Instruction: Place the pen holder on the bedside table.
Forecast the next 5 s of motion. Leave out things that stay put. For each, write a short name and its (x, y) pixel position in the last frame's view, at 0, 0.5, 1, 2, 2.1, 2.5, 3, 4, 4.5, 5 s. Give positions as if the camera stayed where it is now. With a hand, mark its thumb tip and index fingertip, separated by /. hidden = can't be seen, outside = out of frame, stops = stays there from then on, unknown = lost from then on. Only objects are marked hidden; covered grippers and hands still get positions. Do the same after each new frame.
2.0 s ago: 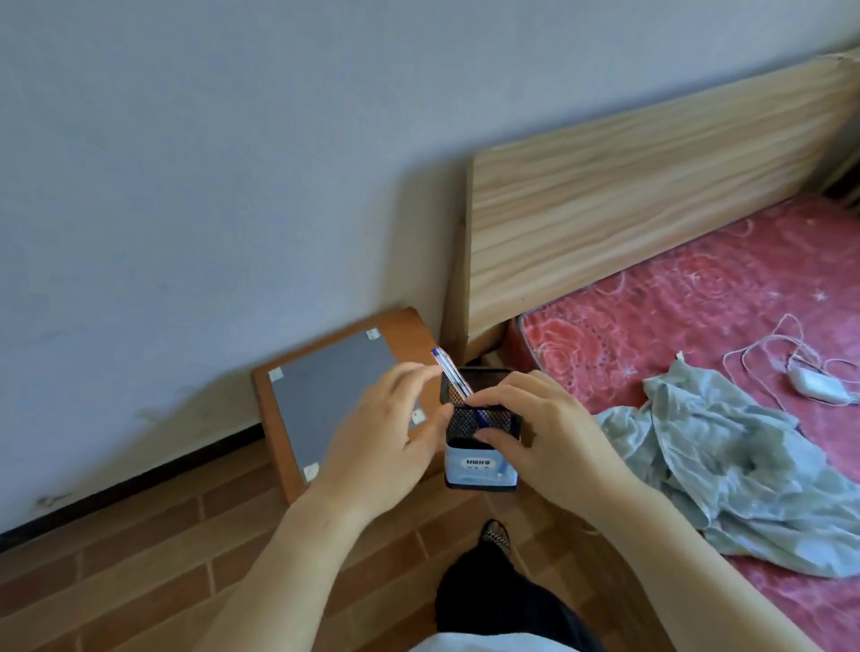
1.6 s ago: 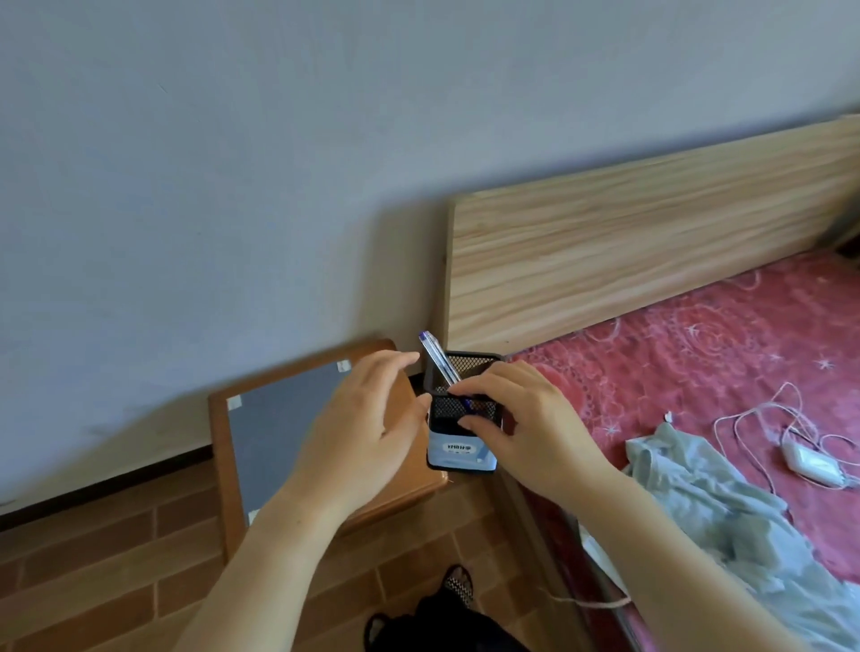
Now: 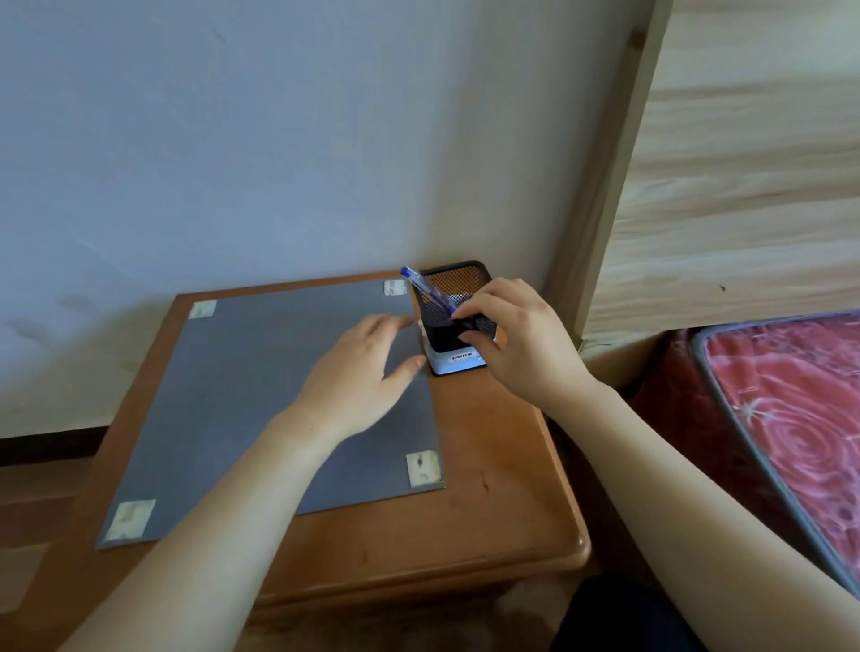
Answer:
black mesh pen holder with pens: (453, 319) (455, 315) (452, 283) (446, 259) (447, 261) (448, 261) (448, 255) stops
left hand: (423, 351)/(413, 314) (426, 336)/(410, 281) (413, 346)/(403, 311) (413, 344)/(403, 311) (413, 343)/(403, 311) (413, 344)/(405, 313) (411, 342)/(403, 312) (407, 335)/(401, 304) outside unknown
right hand: (468, 334)/(459, 313) (469, 335)/(471, 296) (459, 296)/(465, 262) (450, 283)/(477, 229) (450, 287)/(491, 238) (441, 283)/(465, 244) (447, 280)/(476, 242) (454, 336)/(469, 298) outside unknown

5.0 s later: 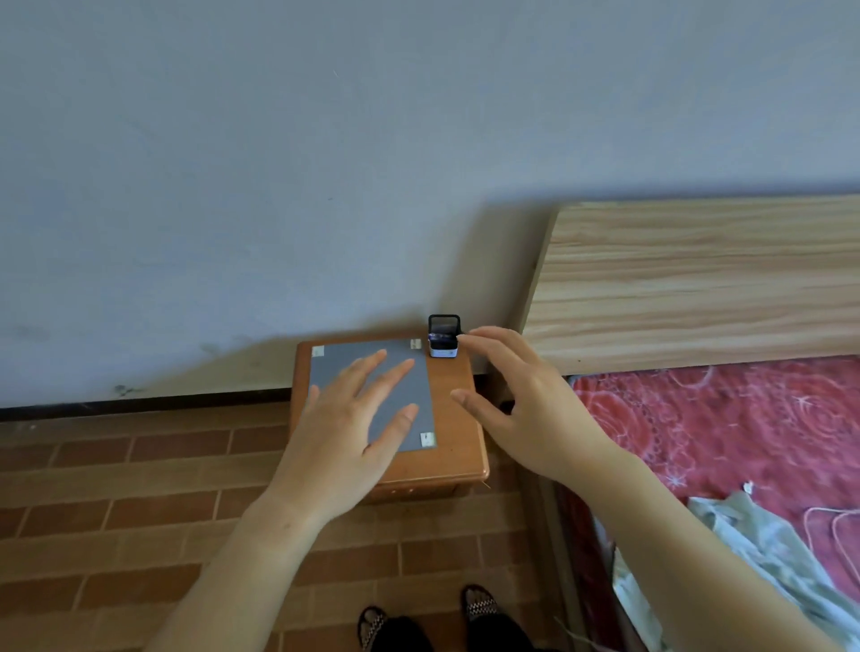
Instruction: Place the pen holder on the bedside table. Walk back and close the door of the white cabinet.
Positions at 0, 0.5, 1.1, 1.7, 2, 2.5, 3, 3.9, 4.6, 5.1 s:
left hand: (411, 407)/(412, 354) (385, 463)/(359, 400) outside unknown
right hand: (451, 387)/(455, 325) (418, 450)/(403, 377) outside unknown

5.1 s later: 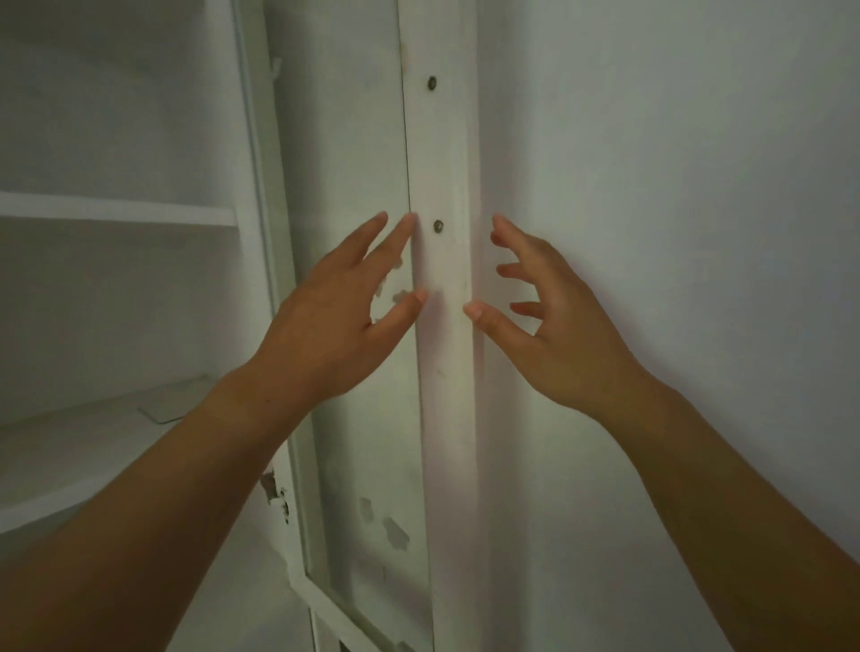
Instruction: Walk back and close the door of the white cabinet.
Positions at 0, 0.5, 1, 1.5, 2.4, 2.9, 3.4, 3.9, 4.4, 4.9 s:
white cabinet door with glass panel: (370, 269) (370, 269) (364, 117) (333, 114) outside outside outside outside outside (5, 197)
left hand: (430, 290)/(410, 205) (448, 173)/(416, 91) (492, 126)/(433, 6) (465, 118)/outside outside outside outside outside outside outside
right hand: (465, 300)/(493, 209) (463, 277)/(479, 189) (461, 310)/(479, 214) (441, 334)/(458, 239) outside outside outside outside outside outside

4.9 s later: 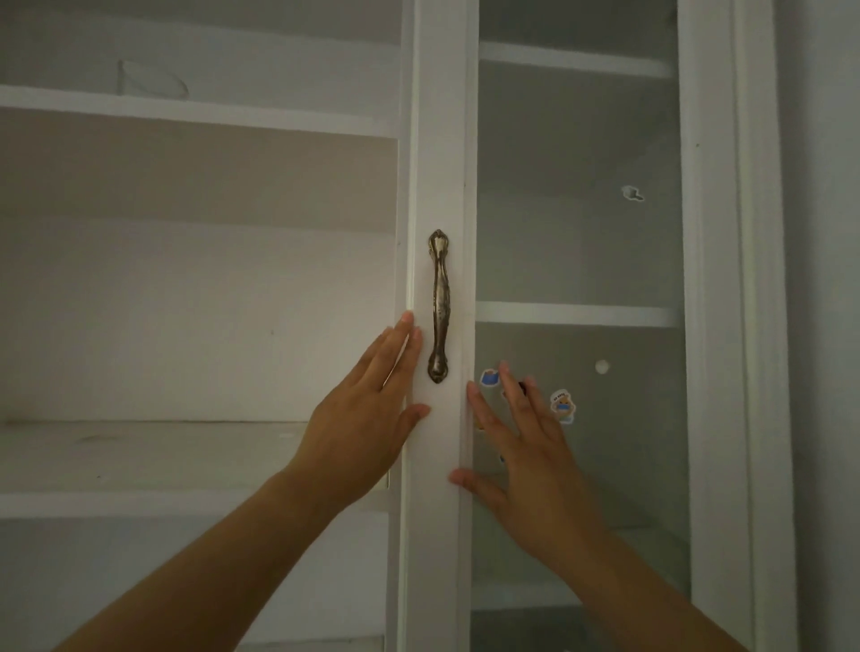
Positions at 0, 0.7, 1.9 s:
left hand: (433, 407)/(415, 323) (431, 459)/(422, 373) (436, 518)/(424, 418)
right hand: (447, 469)/(475, 379) (455, 485)/(470, 404) (460, 516)/(476, 419)

